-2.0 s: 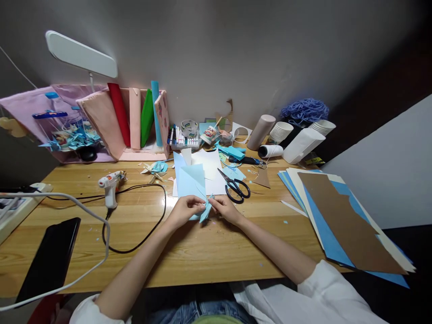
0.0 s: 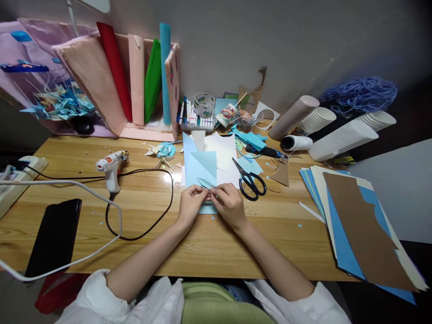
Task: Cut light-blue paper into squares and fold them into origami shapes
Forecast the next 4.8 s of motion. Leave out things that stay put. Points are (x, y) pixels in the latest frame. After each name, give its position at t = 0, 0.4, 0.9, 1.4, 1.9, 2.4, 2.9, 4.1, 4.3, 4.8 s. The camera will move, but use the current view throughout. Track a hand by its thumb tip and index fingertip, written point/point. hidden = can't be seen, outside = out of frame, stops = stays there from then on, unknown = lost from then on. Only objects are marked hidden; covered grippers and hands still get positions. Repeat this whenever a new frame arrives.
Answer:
light-blue origami crane: (207, 186) (207, 187) (209, 187) (210, 189) (211, 191) (216, 198) (214, 200) (215, 202) (215, 202) (216, 195)
left hand: (210, 189)/(206, 193) (209, 190)/(205, 195) (209, 190)/(209, 192) (212, 194)/(213, 195) (212, 195)/(213, 197) (216, 192)/(210, 194) (215, 192)/(208, 188) (215, 195)/(213, 195) (216, 195)/(215, 194) (216, 193)/(209, 190)
right hand: (213, 193)/(209, 195) (214, 197)/(207, 193) (217, 194)/(216, 185) (219, 194)/(215, 190) (219, 195)/(216, 192) (217, 192)/(218, 188) (216, 194)/(218, 187) (217, 195)/(216, 193) (218, 195)/(216, 197) (222, 195)/(218, 199)

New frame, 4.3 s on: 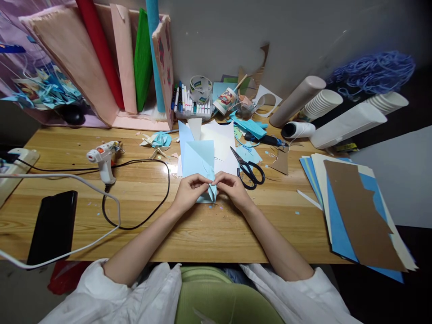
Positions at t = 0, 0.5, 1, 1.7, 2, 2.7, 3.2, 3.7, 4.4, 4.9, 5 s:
light-blue origami crane: (212, 191) (212, 184) (210, 183) (211, 180) (211, 181) (213, 181) (209, 192) (209, 187) (211, 180) (212, 221) (212, 221)
left hand: (212, 185)/(212, 184) (212, 183)/(206, 179) (211, 184)/(202, 182) (209, 181)/(208, 177) (209, 183)/(214, 182) (210, 181)/(214, 184) (210, 181)/(212, 186) (211, 182)/(213, 186) (214, 182)/(218, 182) (209, 174)/(212, 178) (202, 171)/(207, 176)
right hand: (215, 184)/(213, 186) (218, 184)/(215, 188) (213, 184)/(214, 179) (213, 182)/(216, 182) (213, 184)/(217, 182) (215, 182)/(216, 180) (216, 191)/(207, 190) (214, 186)/(208, 187) (212, 184)/(217, 185) (213, 179)/(216, 177) (219, 180)/(220, 175)

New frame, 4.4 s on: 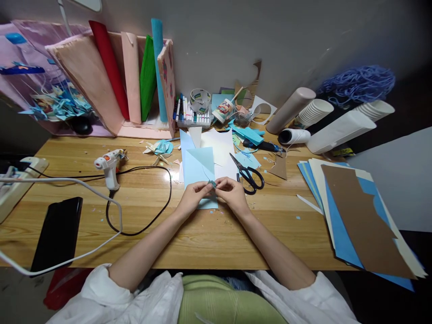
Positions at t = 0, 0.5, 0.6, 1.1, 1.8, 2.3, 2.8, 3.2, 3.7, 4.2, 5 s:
light-blue origami crane: (212, 185) (213, 226) (213, 226) (215, 201) (212, 191) (215, 193) (214, 193) (213, 187) (214, 187) (217, 185) (215, 183)
left hand: (214, 187)/(219, 187) (209, 179)/(213, 183) (203, 176)/(208, 182) (205, 177)/(209, 184) (214, 190)/(211, 190) (212, 191)/(221, 183) (212, 189)/(211, 180) (212, 184)/(211, 187) (214, 189)/(209, 185) (217, 193)/(214, 188) (212, 188)/(209, 185)
right hand: (213, 189)/(218, 190) (214, 184)/(217, 182) (219, 185)/(220, 181) (218, 202)/(217, 204) (216, 192)/(216, 188) (217, 188)/(220, 183) (218, 190)/(214, 188) (217, 189)/(217, 189) (215, 196)/(217, 190) (216, 190)/(219, 190) (217, 189)/(220, 187)

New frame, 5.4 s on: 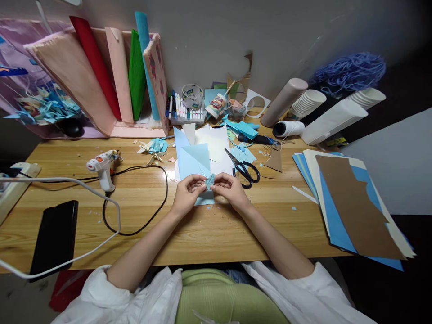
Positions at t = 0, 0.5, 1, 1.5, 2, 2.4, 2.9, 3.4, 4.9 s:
left hand: (209, 186)/(206, 180) (207, 181)/(206, 192) (204, 184)/(201, 190) (203, 185)/(198, 191) (194, 179)/(188, 185) (205, 181)/(197, 190) (201, 177)/(202, 181) (200, 177)/(199, 180) (211, 189)/(213, 180)
right hand: (210, 189)/(214, 181) (215, 186)/(215, 186) (209, 193)/(206, 186) (210, 185)/(207, 187) (216, 180)/(214, 184) (210, 184)/(210, 186) (215, 181)/(214, 184) (214, 182)/(212, 185) (217, 179)/(216, 184)

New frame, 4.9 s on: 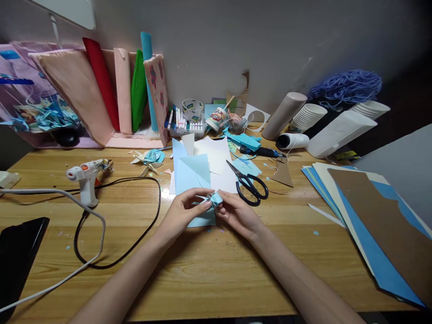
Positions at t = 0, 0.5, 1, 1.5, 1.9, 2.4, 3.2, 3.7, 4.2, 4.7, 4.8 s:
light-blue origami crane: (214, 200) (208, 209) (209, 209) (209, 210) (210, 212) (209, 213) (208, 216) (206, 214) (207, 215) (206, 212) (206, 211)
left hand: (212, 204)/(214, 193) (210, 201)/(208, 204) (211, 202)/(211, 203) (209, 200)/(205, 208) (216, 206)/(211, 206) (215, 209)/(214, 214) (214, 210)/(211, 216) (213, 204)/(212, 208) (213, 207)/(211, 211) (209, 204)/(209, 207) (207, 204)/(209, 206)
right hand: (218, 192)/(218, 199) (217, 192)/(213, 189) (214, 199)/(214, 203) (212, 200)/(211, 206) (213, 199)/(211, 201) (213, 202)/(210, 203) (218, 210)/(215, 210) (218, 206)/(215, 205) (219, 209)/(215, 210) (217, 211)/(212, 208) (216, 209)/(213, 207)

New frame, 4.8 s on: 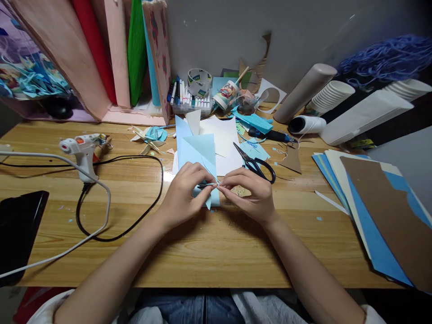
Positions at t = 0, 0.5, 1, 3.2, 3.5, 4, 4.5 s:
light-blue origami crane: (211, 192) (213, 188) (215, 187) (154, 133) stops
light-blue rectangular paper sheet: (198, 158) (198, 158) (198, 158) (197, 175) (207, 182) (260, 151) (272, 151)
blue triangular paper piece: (182, 129) (182, 129) (182, 129) (182, 129) (182, 129) (189, 153) (182, 127)
left hand: (213, 184)/(215, 187) (212, 185)/(217, 185) (211, 185)/(217, 185) (180, 162)/(174, 163) (190, 168)/(183, 157) (191, 168)/(182, 155) (180, 157)/(184, 154)
right hand: (223, 191)/(220, 187) (222, 186)/(220, 186) (223, 184)/(223, 188) (218, 174)/(211, 167) (219, 175)/(211, 167) (264, 154)/(258, 147) (222, 178)/(212, 173)

